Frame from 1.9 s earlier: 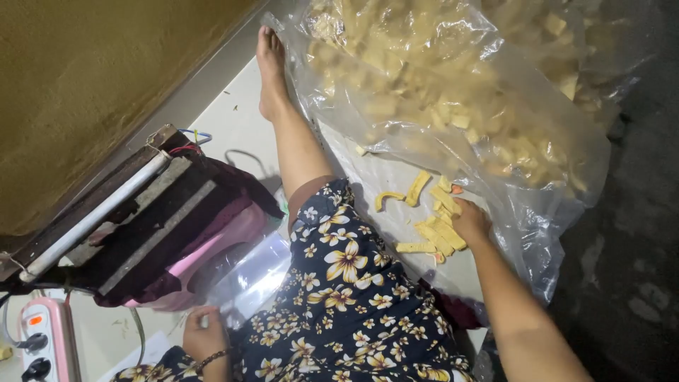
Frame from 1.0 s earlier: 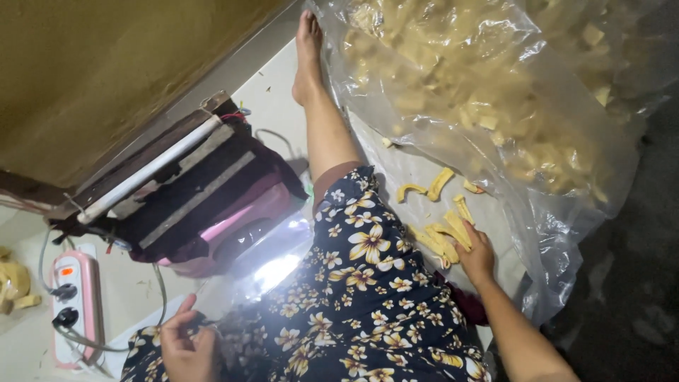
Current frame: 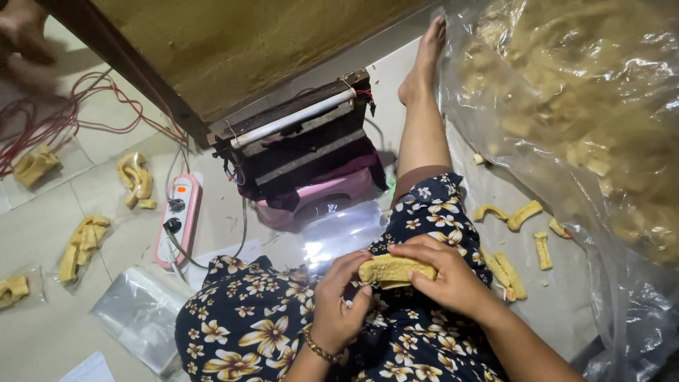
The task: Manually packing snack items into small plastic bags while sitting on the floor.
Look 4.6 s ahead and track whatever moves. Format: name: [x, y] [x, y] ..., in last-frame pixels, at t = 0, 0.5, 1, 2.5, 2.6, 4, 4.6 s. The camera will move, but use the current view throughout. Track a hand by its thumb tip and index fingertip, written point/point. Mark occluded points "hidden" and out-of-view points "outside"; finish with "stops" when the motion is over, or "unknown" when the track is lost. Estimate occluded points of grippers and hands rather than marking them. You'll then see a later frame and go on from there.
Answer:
small clear plastic bag: [371, 302] [385, 292] [385, 280] [412, 317] [400, 314] [368, 296] [355, 304]
handful of yellow snack strips: [396, 272] [396, 266] [385, 257] [405, 323] [394, 321] [363, 296] [349, 302]
yellow snack piece: hidden hidden hidden [540, 271] [538, 268] [524, 254] [522, 259]
left hand: [368, 291]/[371, 257] [374, 296]/[384, 263] [379, 285]/[379, 257] [400, 339]/[412, 309] [393, 339]/[399, 303] [358, 304]/[359, 270] [346, 310]/[348, 280]
right hand: [415, 277]/[391, 251] [418, 247]/[404, 243] [408, 263]/[401, 236] [463, 267]/[461, 247] [507, 241]/[504, 228] [529, 266]/[530, 248] [534, 269]/[533, 262]

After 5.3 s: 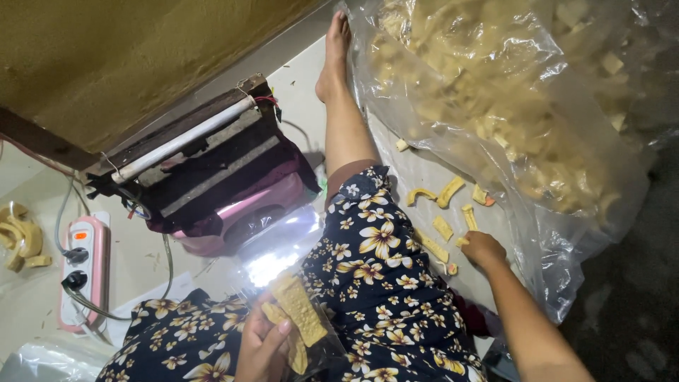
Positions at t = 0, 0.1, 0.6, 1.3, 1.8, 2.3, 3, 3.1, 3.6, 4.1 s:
small clear plastic bag: [297, 316] [295, 318] [309, 315] [333, 292] [325, 304] [319, 300] [285, 242] [272, 218] [266, 200] [264, 202]
handful of yellow snack strips: [294, 316] [294, 318] [305, 311] [325, 299] [327, 305] [317, 299] [290, 246] [273, 215] [269, 206] [268, 207]
yellow snack piece: [464, 242] [460, 239] [445, 236] [411, 228] hidden hidden hidden hidden hidden hidden
left hand: [288, 326]/[283, 290] [288, 327]/[281, 289] [296, 314]/[294, 283] [321, 320]/[309, 277] [325, 337]/[301, 280] [285, 331]/[288, 329] [247, 259]/[248, 251] [219, 210]/[228, 212] [196, 176]/[199, 175] [194, 179]/[199, 178]
right hand: [466, 248]/[467, 242] [464, 244]/[465, 240] [452, 240]/[453, 237] [403, 241]/[401, 222] [350, 279]/[338, 283] [344, 291]/[347, 298] [305, 230]/[299, 229] [273, 173]/[268, 175] [251, 144]/[253, 144] [252, 145]/[252, 144]

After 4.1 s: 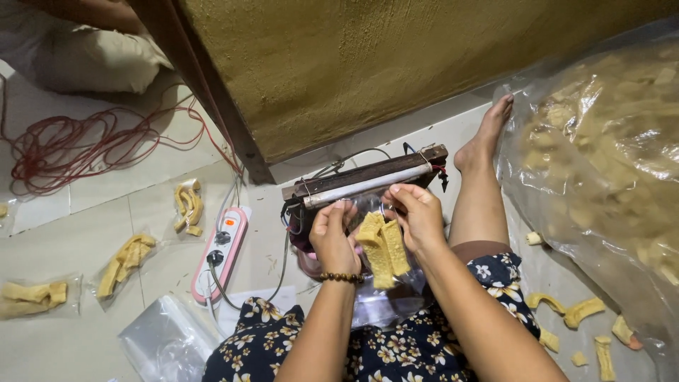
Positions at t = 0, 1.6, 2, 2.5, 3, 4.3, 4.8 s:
small clear plastic bag: [380, 242] hidden [318, 312] [192, 249] [203, 239] hidden hidden
handful of yellow snack strips: [382, 248] hidden [317, 310] [192, 249] [203, 239] hidden hidden
large clear plastic sack of snacks: [603, 180] [603, 180] [603, 180] [603, 180] [603, 180] outside outside
right hand: [395, 189]/[394, 188] [508, 107]/[509, 113] [507, 104]/[510, 104] [505, 100]/[506, 100] [521, 107]/[524, 105] [522, 93]/[517, 91] [551, 98]/[539, 99]

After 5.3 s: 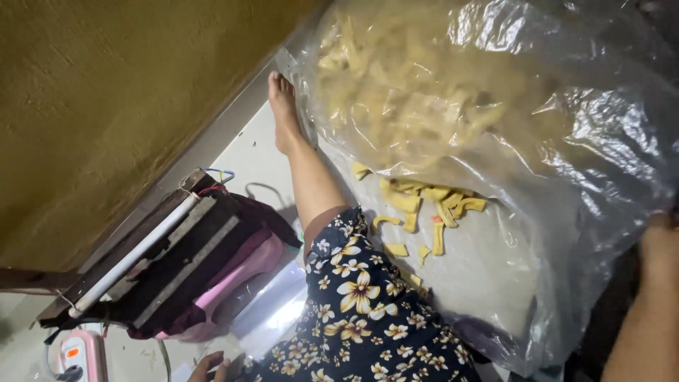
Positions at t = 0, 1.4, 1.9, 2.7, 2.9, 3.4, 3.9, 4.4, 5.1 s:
large clear plastic sack of snacks: [467, 122] [469, 129] [418, 130] [393, 128] stops
pile of yellow snack strips: [430, 202] [430, 202] [430, 202] [316, 212] [344, 239] [376, 243] [406, 253] [441, 257] [436, 275]
left hand: [228, 360]/[222, 352] [246, 352]/[236, 344] [254, 359]/[246, 351] [251, 364]/[245, 358] [247, 363]/[241, 355] [244, 368]/[239, 359] [241, 365]/[235, 355] [248, 350]/[239, 333] [261, 336]/[256, 316]
right hand: [275, 75]/[280, 73] [247, 109]/[232, 83] [244, 84]/[249, 78] [231, 90]/[253, 88] [230, 87]/[249, 84] [238, 82]/[253, 81] [236, 79]/[252, 77] [233, 84]/[246, 79] [230, 98]/[245, 91]

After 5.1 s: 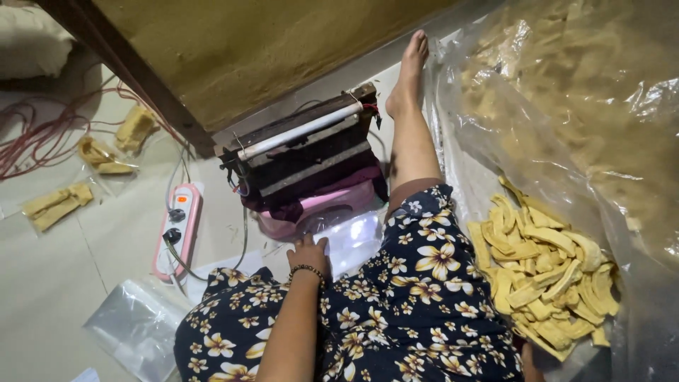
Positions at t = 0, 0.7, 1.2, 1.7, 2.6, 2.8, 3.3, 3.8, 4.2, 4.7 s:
small clear plastic bag: [342, 242] [342, 259] [352, 314] [368, 305] [369, 311] [368, 315] [367, 300] [300, 318] [307, 314] [313, 325]
left hand: [323, 257]/[324, 240] [325, 264]/[327, 254] [330, 301]/[343, 292] [337, 312]/[333, 268] [347, 305]/[337, 265] [338, 284]/[330, 259] [327, 284]/[329, 288] [281, 330]/[266, 288] [280, 339]/[292, 298] [283, 332]/[291, 325]
right hand: [427, 37]/[428, 40] [428, 40]/[431, 45] [422, 41]/[427, 44] [372, 291]/[387, 296] [377, 286]/[375, 290] [378, 307]/[376, 301] [421, 273]/[418, 275] [477, 251]/[498, 228] [476, 239]/[484, 212] [478, 234]/[478, 210]

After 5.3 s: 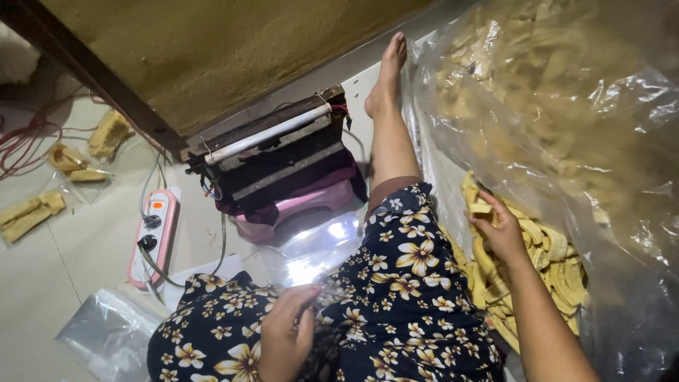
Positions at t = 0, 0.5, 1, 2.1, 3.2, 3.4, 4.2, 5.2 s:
small clear plastic bag: [324, 318] [338, 314] [357, 312] [348, 298] [353, 297] [353, 296] [350, 315] [341, 340]
handful of yellow snack strips: [476, 202] [390, 283] [366, 287] [347, 277] [344, 274] [349, 276] [350, 319] [340, 341]
left hand: [310, 310]/[319, 288] [322, 291]/[323, 268] [358, 311]/[361, 280] [339, 303]/[336, 263] [348, 307]/[350, 264] [342, 301]/[344, 262] [340, 293]/[311, 245] [329, 314]/[343, 291]
right hand: [472, 223]/[481, 191] [413, 306]/[394, 277] [369, 293]/[366, 280] [369, 274]/[353, 252] [371, 268]/[376, 260] [370, 284]/[358, 259] [358, 291]/[352, 286] [471, 246]/[452, 233]

